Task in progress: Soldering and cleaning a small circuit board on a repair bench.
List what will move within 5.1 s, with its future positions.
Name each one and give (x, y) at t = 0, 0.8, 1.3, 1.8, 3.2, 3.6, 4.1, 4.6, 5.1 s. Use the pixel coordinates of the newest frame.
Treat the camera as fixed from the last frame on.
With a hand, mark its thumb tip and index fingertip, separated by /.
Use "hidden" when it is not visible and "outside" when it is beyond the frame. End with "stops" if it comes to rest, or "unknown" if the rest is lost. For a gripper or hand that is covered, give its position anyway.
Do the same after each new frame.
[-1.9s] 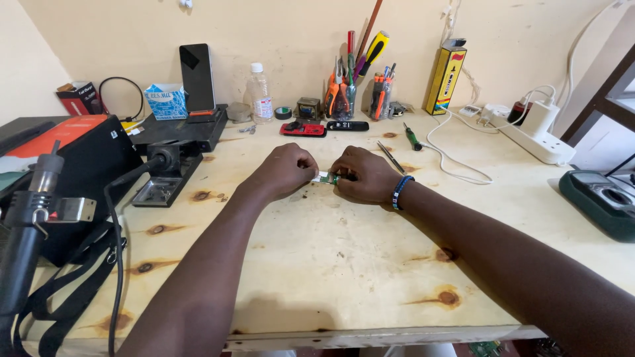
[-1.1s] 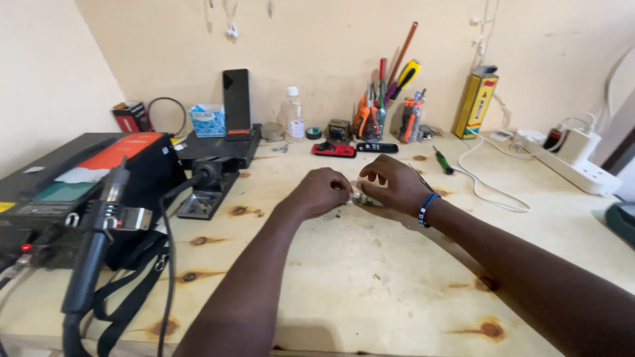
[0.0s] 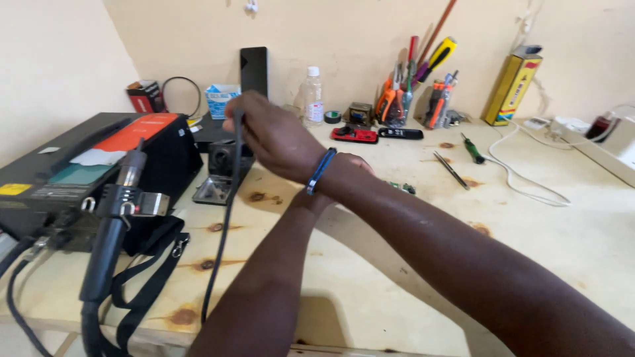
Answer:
small green circuit board: (399, 187) (399, 187) (399, 187) (399, 187) (399, 187) (399, 187) (394, 184) (387, 180) (378, 161)
black corded soldering iron: (238, 124) (430, 127) (419, 139) (415, 139) (414, 140) (423, 131) (429, 122) (405, 134) (397, 137)
left hand: (371, 179)/(375, 177) (377, 182)/(381, 181) (378, 182)/(380, 187) (376, 178)/(380, 182) (377, 178)/(380, 178) (384, 168)/(389, 167) (384, 157)/(390, 152) (379, 151)/(383, 143) (375, 137)/(375, 129)
right hand: (231, 124)/(225, 114) (422, 118)/(435, 118) (417, 128)/(421, 127) (408, 131)/(414, 128) (403, 133)/(411, 129) (418, 119)/(426, 119) (412, 124)/(417, 115) (379, 161)/(388, 128) (367, 176)/(380, 135)

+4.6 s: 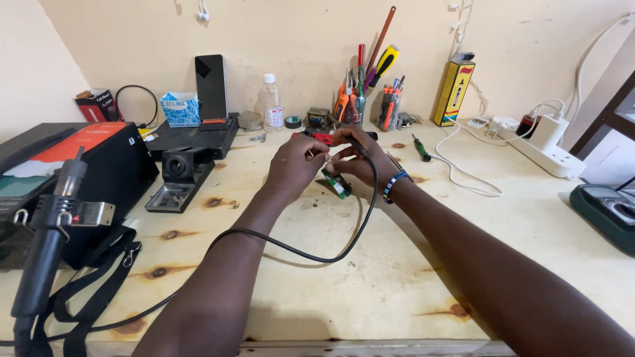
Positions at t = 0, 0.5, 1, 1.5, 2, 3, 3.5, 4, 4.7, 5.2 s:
small green circuit board: (335, 183) (326, 165) (328, 157) (322, 179) (330, 179) stops
left hand: (326, 155)/(330, 148) (321, 143)/(322, 135) (313, 141)/(312, 136) (307, 169)/(309, 166) (305, 173)/(311, 168) (309, 178)/(310, 177) stops
right hand: (326, 165)/(334, 134) (312, 180)/(326, 140) (324, 171)/(333, 134) (327, 187)/(329, 148) (339, 133)/(333, 129) (333, 134)/(337, 144) stops

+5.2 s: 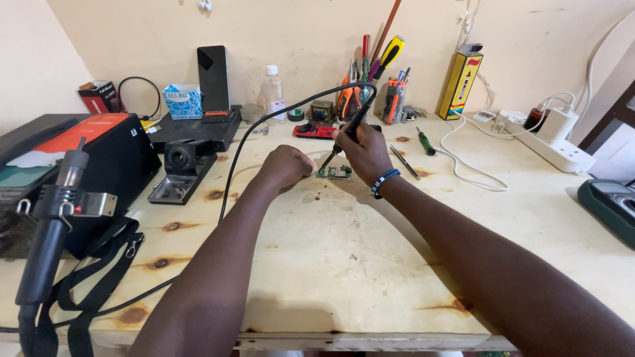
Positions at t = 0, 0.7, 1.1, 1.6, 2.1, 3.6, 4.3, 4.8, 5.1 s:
black corded soldering iron: (345, 137) (345, 138) (345, 137) (345, 137) (345, 138) (334, 100) (349, 93) (355, 91) (356, 96)
right hand: (336, 129)/(338, 140) (335, 135)/(337, 142) (335, 134)/(337, 142) (336, 134)/(337, 143) (335, 135)/(336, 142) (331, 106)/(334, 110) (341, 101)/(344, 107) (346, 96)/(348, 107) (354, 98)/(355, 102)

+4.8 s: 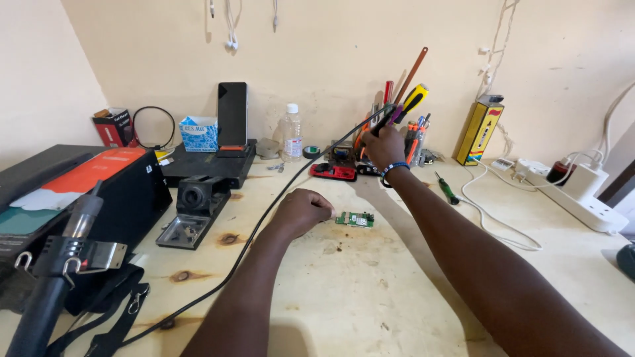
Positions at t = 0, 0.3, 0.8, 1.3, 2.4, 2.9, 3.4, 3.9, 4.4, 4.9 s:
black corded soldering iron: (375, 131) (380, 138) (380, 172) (376, 177) (375, 178) (373, 180) (376, 178) (370, 181) (371, 180) (378, 175)
right hand: (366, 136)/(367, 146) (377, 139)/(378, 144) (371, 172)/(370, 177) (366, 174)/(363, 185) (367, 175)/(365, 184) (365, 178)/(363, 188) (369, 175)/(366, 183) (365, 177)/(361, 187) (365, 177)/(360, 185) (371, 170)/(368, 173)

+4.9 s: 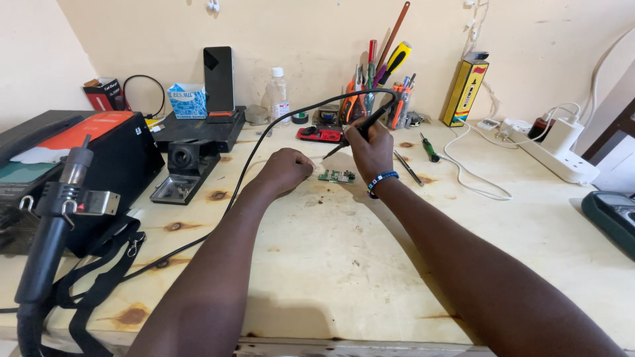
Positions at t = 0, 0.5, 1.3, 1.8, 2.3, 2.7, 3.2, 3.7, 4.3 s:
black corded soldering iron: (355, 134) (347, 141) (344, 135) (341, 136) (342, 137) (340, 137) (341, 137) (338, 139) (329, 145)
left hand: (314, 170)/(314, 169) (315, 165)/(317, 164) (302, 164)/(304, 164) (298, 165)/(306, 165) (300, 167)/(309, 165) (303, 165)/(308, 163) (306, 164)/(308, 163) (311, 160)/(312, 158) (311, 161)/(310, 160)
right hand: (348, 129)/(346, 133) (328, 147)/(327, 135) (337, 121)/(334, 140) (333, 124)/(331, 141) (334, 125)/(331, 142) (333, 125)/(331, 144) (333, 125)/(331, 144) (327, 140)/(321, 130) (319, 163)/(314, 135)

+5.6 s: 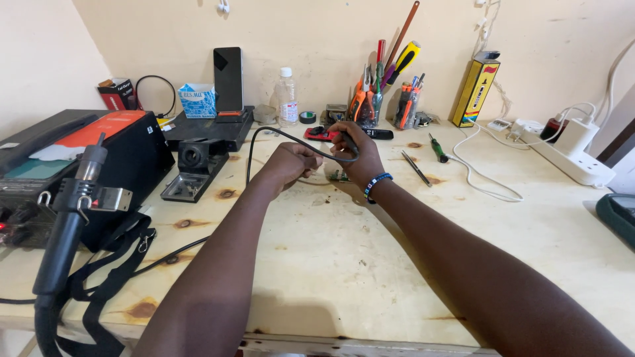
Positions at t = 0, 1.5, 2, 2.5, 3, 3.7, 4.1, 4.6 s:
black corded soldering iron: (345, 139) (337, 138) (336, 139) (336, 140) (339, 136) (357, 126) (378, 113) (344, 132)
small round component with thin wires: hidden (301, 169) (301, 169) (300, 170) (295, 171) (301, 166) (304, 167) (315, 157)
left hand: (322, 163)/(322, 159) (304, 163)/(304, 164) (306, 163)/(300, 163) (304, 165)/(297, 163) (298, 167)/(293, 166) (299, 161)/(307, 163) (303, 160)/(311, 162) (314, 151)/(314, 151)
right hand: (334, 151)/(330, 127) (332, 134)/(329, 139) (331, 137)/(327, 141) (330, 138)/(327, 142) (333, 133)/(330, 137) (348, 124)/(343, 129) (364, 112)/(361, 118) (335, 137)/(333, 123)

